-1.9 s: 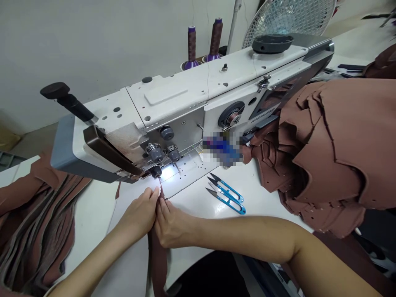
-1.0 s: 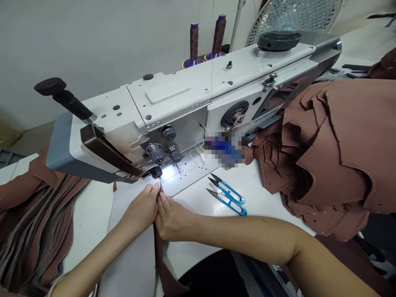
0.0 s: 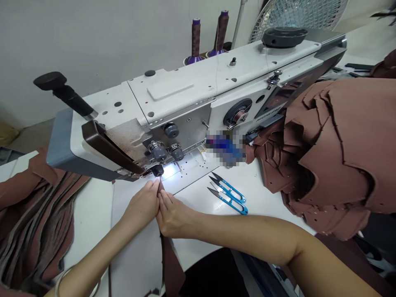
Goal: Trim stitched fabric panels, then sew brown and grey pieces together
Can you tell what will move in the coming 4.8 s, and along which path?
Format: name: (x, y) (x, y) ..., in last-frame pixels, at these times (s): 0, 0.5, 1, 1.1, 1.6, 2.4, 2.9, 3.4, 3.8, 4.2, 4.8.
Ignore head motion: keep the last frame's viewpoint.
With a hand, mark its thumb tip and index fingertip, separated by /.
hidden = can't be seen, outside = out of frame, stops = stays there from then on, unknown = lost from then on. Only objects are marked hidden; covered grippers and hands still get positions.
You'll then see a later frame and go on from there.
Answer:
large brown fabric panel with grey backing: (141, 257) (140, 267) (140, 251) (140, 249) (139, 252) (140, 241) (138, 241) (121, 199) (120, 198) (123, 197) (123, 195)
left hand: (153, 193)/(160, 179) (152, 209)/(160, 194) (154, 192)/(161, 181) (154, 192)/(160, 181) (151, 202)/(161, 192) (151, 197)/(161, 190) (148, 197)/(159, 182) (150, 190)/(158, 182) (151, 189)/(157, 184) (154, 185)/(158, 184) (153, 194)/(159, 195)
right hand: (161, 212)/(156, 203) (161, 228)/(159, 218) (159, 215)/(155, 205) (160, 214)/(155, 204) (158, 221)/(155, 210) (157, 215)/(154, 204) (158, 216)/(154, 206) (160, 210)/(156, 201) (163, 201)/(161, 196) (164, 195)/(160, 190) (163, 205)/(160, 197)

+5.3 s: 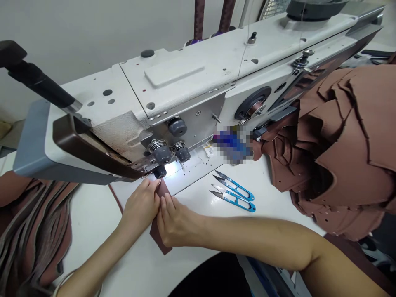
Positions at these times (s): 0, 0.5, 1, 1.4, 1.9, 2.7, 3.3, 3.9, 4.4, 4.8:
left hand: (151, 193)/(159, 182) (152, 195)/(160, 188) (155, 188)/(161, 182) (152, 191)/(157, 187) (153, 189)/(156, 186) (159, 194)/(164, 190) (158, 195)/(164, 192) (158, 189)/(162, 187) (154, 185)/(159, 178) (153, 181)/(156, 176)
right hand: (162, 218)/(158, 206) (164, 217)/(158, 207) (160, 211)/(154, 200) (160, 214)/(155, 203) (163, 202)/(157, 191) (167, 212)/(160, 198) (164, 212)/(158, 200) (162, 206)/(156, 194) (161, 202)/(155, 189) (162, 202)/(155, 189)

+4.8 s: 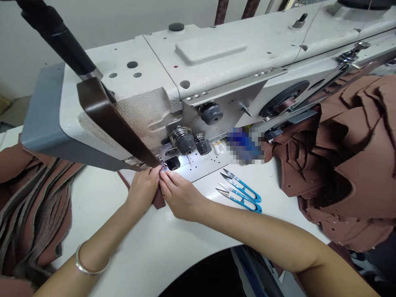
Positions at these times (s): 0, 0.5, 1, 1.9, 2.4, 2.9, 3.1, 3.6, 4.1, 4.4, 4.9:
large brown fabric panel with grey backing: (128, 177) (128, 176) (128, 176) (98, 145) hidden hidden outside (66, 267) (75, 238) (109, 227) (100, 252)
left hand: (158, 172)/(161, 168) (156, 173)/(159, 167) (158, 173)/(161, 170) (123, 176)/(133, 173) unknown
right hand: (167, 195)/(160, 181) (167, 194)/(160, 180) (168, 195)/(159, 181) (168, 197)/(164, 194) unknown

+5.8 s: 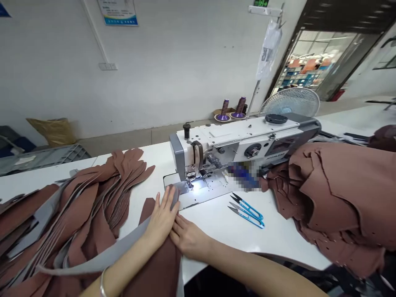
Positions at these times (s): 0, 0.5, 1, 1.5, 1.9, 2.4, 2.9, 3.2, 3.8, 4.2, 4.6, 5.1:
large brown fabric panel with grey backing: (160, 268) (163, 261) (187, 253) (193, 250) (196, 247) (199, 248) (197, 247) (199, 246) (201, 244) (198, 246) (198, 244) (199, 248)
narrow grey-backed brown fabric strip: (118, 250) (143, 262) (166, 248) (174, 242) (177, 239) (180, 241) (178, 241) (181, 238) (185, 233) (181, 234) (183, 232) (185, 236)
left hand: (171, 211)/(178, 204) (167, 211)/(175, 200) (182, 206)/(185, 195) (186, 201)/(190, 189) (188, 199)/(191, 189) (190, 196)/(190, 188) (189, 202)/(191, 194) (191, 199)/(192, 192) (191, 198)/(193, 194) (189, 203)/(192, 196) (190, 198)/(193, 192) (190, 206)/(193, 197)
right hand: (173, 238)/(167, 228) (175, 219)/(171, 209) (190, 215)/(186, 208) (196, 210)/(191, 205) (197, 208)/(193, 204) (197, 207)/(194, 202) (198, 210)/(196, 207) (197, 208)/(195, 205) (196, 207)/(194, 201) (198, 212)/(195, 204) (196, 209)/(193, 202) (197, 218)/(195, 211)

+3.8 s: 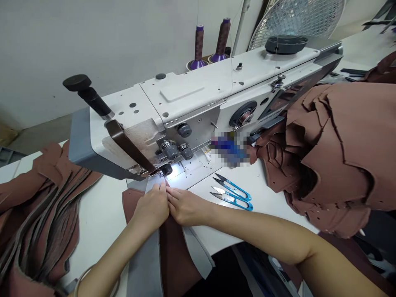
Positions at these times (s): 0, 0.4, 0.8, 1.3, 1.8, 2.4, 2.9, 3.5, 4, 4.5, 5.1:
large brown fabric panel with grey backing: (176, 257) (172, 261) (173, 257) (173, 264) (170, 256) (166, 253) (164, 250) (160, 249) (154, 244) (155, 257) (153, 243)
narrow grey-backed brown fabric strip: (147, 262) (142, 266) (146, 259) (148, 266) (148, 256) (146, 252) (145, 250) (142, 249) (136, 239) (146, 189) (144, 184)
left hand: (160, 197)/(164, 188) (159, 204)/(164, 189) (159, 197)/(165, 184) (160, 208)/(165, 191) (159, 197)/(163, 183) (160, 199)/(165, 185) (158, 201)/(165, 185) (157, 202)/(164, 189) (155, 197)/(163, 183) (162, 201)/(166, 199) (155, 194)/(161, 188)
right hand: (167, 208)/(165, 200) (170, 215)/(165, 204) (167, 211)/(164, 200) (169, 224)/(166, 214) (168, 215)/(166, 208) (168, 211)/(168, 208) (169, 212)/(169, 208) (167, 213)/(168, 209) (167, 208)/(167, 203) (171, 217)/(170, 214) (166, 206)/(165, 200)

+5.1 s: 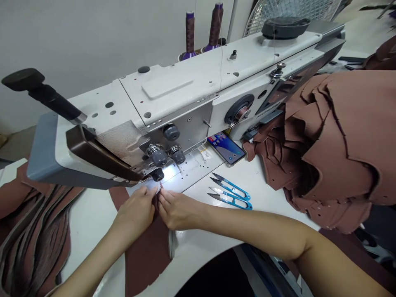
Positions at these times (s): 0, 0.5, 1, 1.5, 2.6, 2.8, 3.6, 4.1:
large brown fabric panel with grey backing: (148, 252) (148, 249) (148, 238) (123, 201) (124, 197) (123, 196) (120, 193) (113, 175)
narrow grey-backed brown fabric strip: (137, 189) (137, 189) (136, 189) (138, 188) (156, 183) (156, 183) (115, 164) (87, 151)
left hand: (149, 199)/(156, 192) (152, 196)/(158, 192) (153, 193)/(160, 195) (153, 196)/(159, 197) (150, 191)/(157, 185) (148, 191)/(155, 188) (146, 184)/(150, 187) (151, 181)/(154, 180)
right hand: (162, 211)/(160, 205) (163, 212)/(158, 202) (162, 208)/(158, 202) (162, 210)/(157, 201) (160, 211)/(156, 202) (160, 210)/(153, 199) stops

